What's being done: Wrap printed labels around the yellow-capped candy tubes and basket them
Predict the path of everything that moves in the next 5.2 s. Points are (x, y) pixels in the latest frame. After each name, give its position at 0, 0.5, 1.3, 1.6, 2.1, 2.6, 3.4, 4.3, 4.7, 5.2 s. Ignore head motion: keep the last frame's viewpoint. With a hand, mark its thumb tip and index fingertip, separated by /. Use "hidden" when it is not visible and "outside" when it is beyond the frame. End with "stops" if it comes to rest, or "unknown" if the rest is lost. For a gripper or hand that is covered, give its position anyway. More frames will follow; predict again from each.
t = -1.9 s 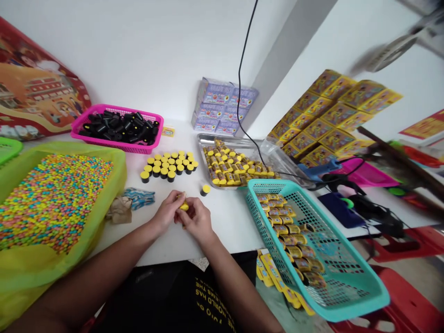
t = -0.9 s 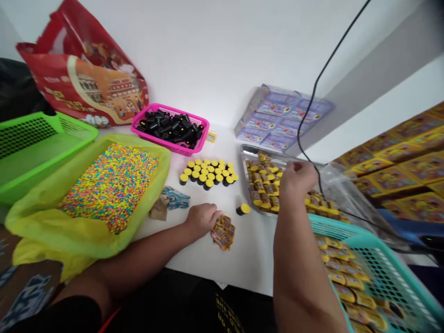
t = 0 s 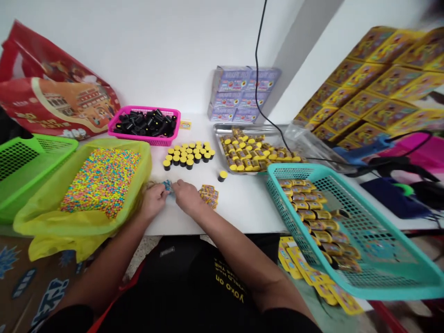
yellow-capped black candy tube: hidden hidden hidden hidden hidden hidden (209, 173) (211, 177) (212, 177) (216, 179)
yellow printed label: hidden (207, 190) (210, 185) (210, 180) (200, 178) (200, 180) (203, 180) (204, 183) (207, 183) (210, 187)
left hand: (166, 191)/(163, 197) (204, 187)/(197, 187) (206, 186)/(202, 186) (211, 183)/(207, 184) (204, 175)/(199, 181) (204, 177)/(198, 181) (208, 182)/(201, 183) (211, 185)/(206, 183) (211, 181)/(208, 183) (213, 182)/(208, 186)
right hand: (177, 193)/(172, 188) (218, 185)/(220, 191) (213, 184)/(216, 183) (214, 182)/(216, 185) (215, 184)/(214, 186) (216, 169)/(219, 171) (210, 169)/(214, 167) (208, 173)/(215, 173) (210, 174)/(220, 176) (217, 177)/(221, 180)

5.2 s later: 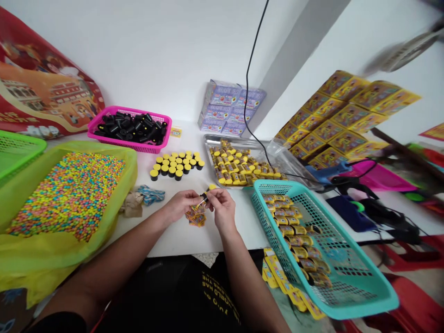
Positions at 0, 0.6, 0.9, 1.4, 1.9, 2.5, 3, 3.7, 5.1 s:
yellow-capped black candy tube: (207, 195) (202, 200) (199, 198) stops
yellow printed label: (201, 203) (198, 201) (196, 197) stops
left hand: (204, 199)/(198, 201) (199, 192)/(198, 195) (197, 189)/(197, 193) (195, 188)/(198, 191) (198, 189)/(198, 194) stops
right hand: (208, 193)/(211, 195) (201, 202)/(206, 194) (198, 203)/(200, 193) (197, 202)/(199, 191) (199, 202)/(200, 191) stops

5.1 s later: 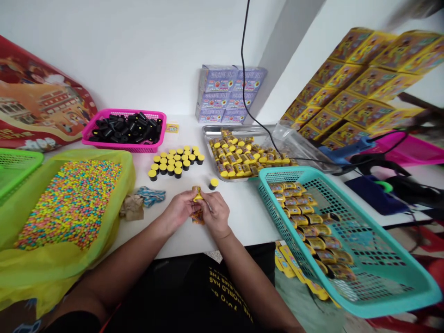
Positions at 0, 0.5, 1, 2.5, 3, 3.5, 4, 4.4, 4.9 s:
yellow-capped black candy tube: (197, 195) (200, 194) (198, 195) (212, 171) hidden hidden hidden hidden hidden
yellow printed label: (197, 191) (199, 192) (198, 191) (215, 172) hidden hidden hidden hidden hidden
yellow printed label: hidden hidden hidden hidden hidden (198, 201) (194, 189) (195, 191) (196, 193)
left hand: (198, 189)/(199, 192) (197, 189)/(202, 190) (197, 189)/(197, 188) (188, 180)/(191, 186) (194, 189)/(185, 195) (195, 199)/(193, 202) (195, 187)/(192, 194) (190, 197)/(190, 197) (200, 196)/(190, 197)
right hand: (202, 200)/(198, 192) (203, 200)/(202, 197) (205, 201)/(203, 195) (209, 171)/(211, 167) (221, 158)/(223, 161) (207, 198)/(209, 198) (199, 184)/(201, 185) (174, 171)/(174, 166) (207, 176)/(215, 176)

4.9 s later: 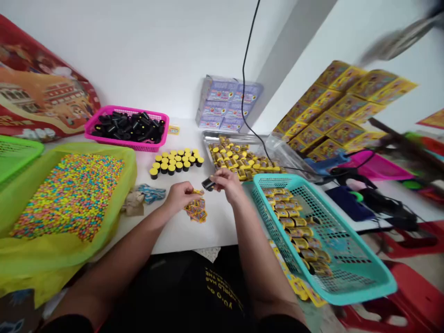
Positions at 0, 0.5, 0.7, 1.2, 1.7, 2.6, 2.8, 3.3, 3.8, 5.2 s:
yellow-capped black candy tube: (209, 183) (207, 189) (206, 189) (206, 189) (204, 187) (206, 189) (201, 192) (197, 194) stops
left hand: (201, 195)/(191, 196) (204, 198)/(196, 197) (204, 198)/(197, 195) (203, 193)/(197, 195) (200, 188)/(197, 192) (202, 191)/(198, 193) (201, 190)/(196, 193) (201, 186)/(199, 193) (201, 185)/(197, 194) (196, 184)/(195, 192)
right hand: (209, 176)/(216, 177) (209, 184)/(216, 184) (206, 183)/(213, 184) (203, 183)/(212, 184) (205, 180)/(212, 185) (205, 183)/(210, 187) (202, 185)/(207, 188) (202, 188)/(208, 191) (202, 189)/(205, 185) (196, 195)/(197, 186)

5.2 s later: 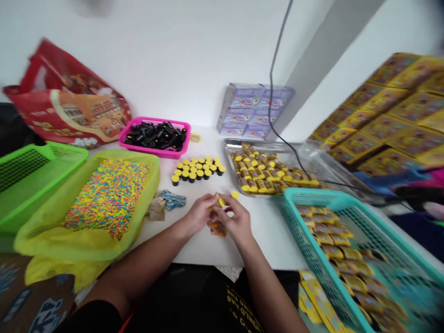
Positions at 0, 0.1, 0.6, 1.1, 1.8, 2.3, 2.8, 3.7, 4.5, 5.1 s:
yellow printed label: (215, 206) (220, 204) (212, 197) (216, 196) (217, 196) (215, 195) (217, 196) (218, 197) (220, 197) (216, 201)

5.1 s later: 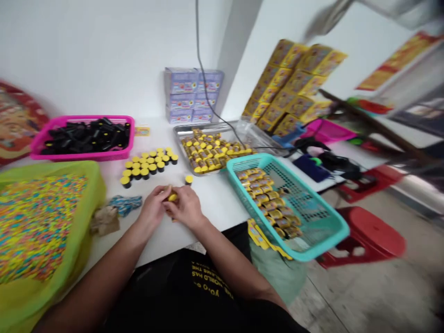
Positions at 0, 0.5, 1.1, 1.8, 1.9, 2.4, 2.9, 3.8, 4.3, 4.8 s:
yellow-capped black candy tube: (172, 196) (258, 192) hidden hidden hidden hidden hidden hidden hidden hidden
yellow-capped black candy tube: hidden hidden hidden hidden hidden hidden hidden hidden (165, 166) (179, 188)
yellow printed label: (170, 192) (260, 193) hidden hidden hidden hidden hidden hidden hidden hidden
yellow printed label: hidden hidden hidden hidden hidden (179, 201) (182, 199) (170, 192) (170, 191) (173, 194)
blue patterned cloth: (126, 204) (126, 204) (128, 203) (139, 213) (136, 207) (134, 202) stops
left hand: (174, 188)/(170, 190) (177, 192)/(170, 200) (143, 201)/(136, 197) (131, 224)/(137, 220) (131, 219)/(135, 215) (175, 200)/(173, 195) (173, 201)/(175, 196) (177, 191)/(168, 197) (175, 192)/(166, 196) (179, 198)/(172, 197)
right hand: (169, 200)/(172, 190) (254, 200)/(253, 192) (242, 211)/(242, 206) (155, 214)/(153, 211) (172, 204)/(172, 204) (184, 201)/(187, 201) (186, 197)/(190, 196) (179, 176)/(181, 177) (166, 169)/(169, 166) (180, 187)/(180, 180)

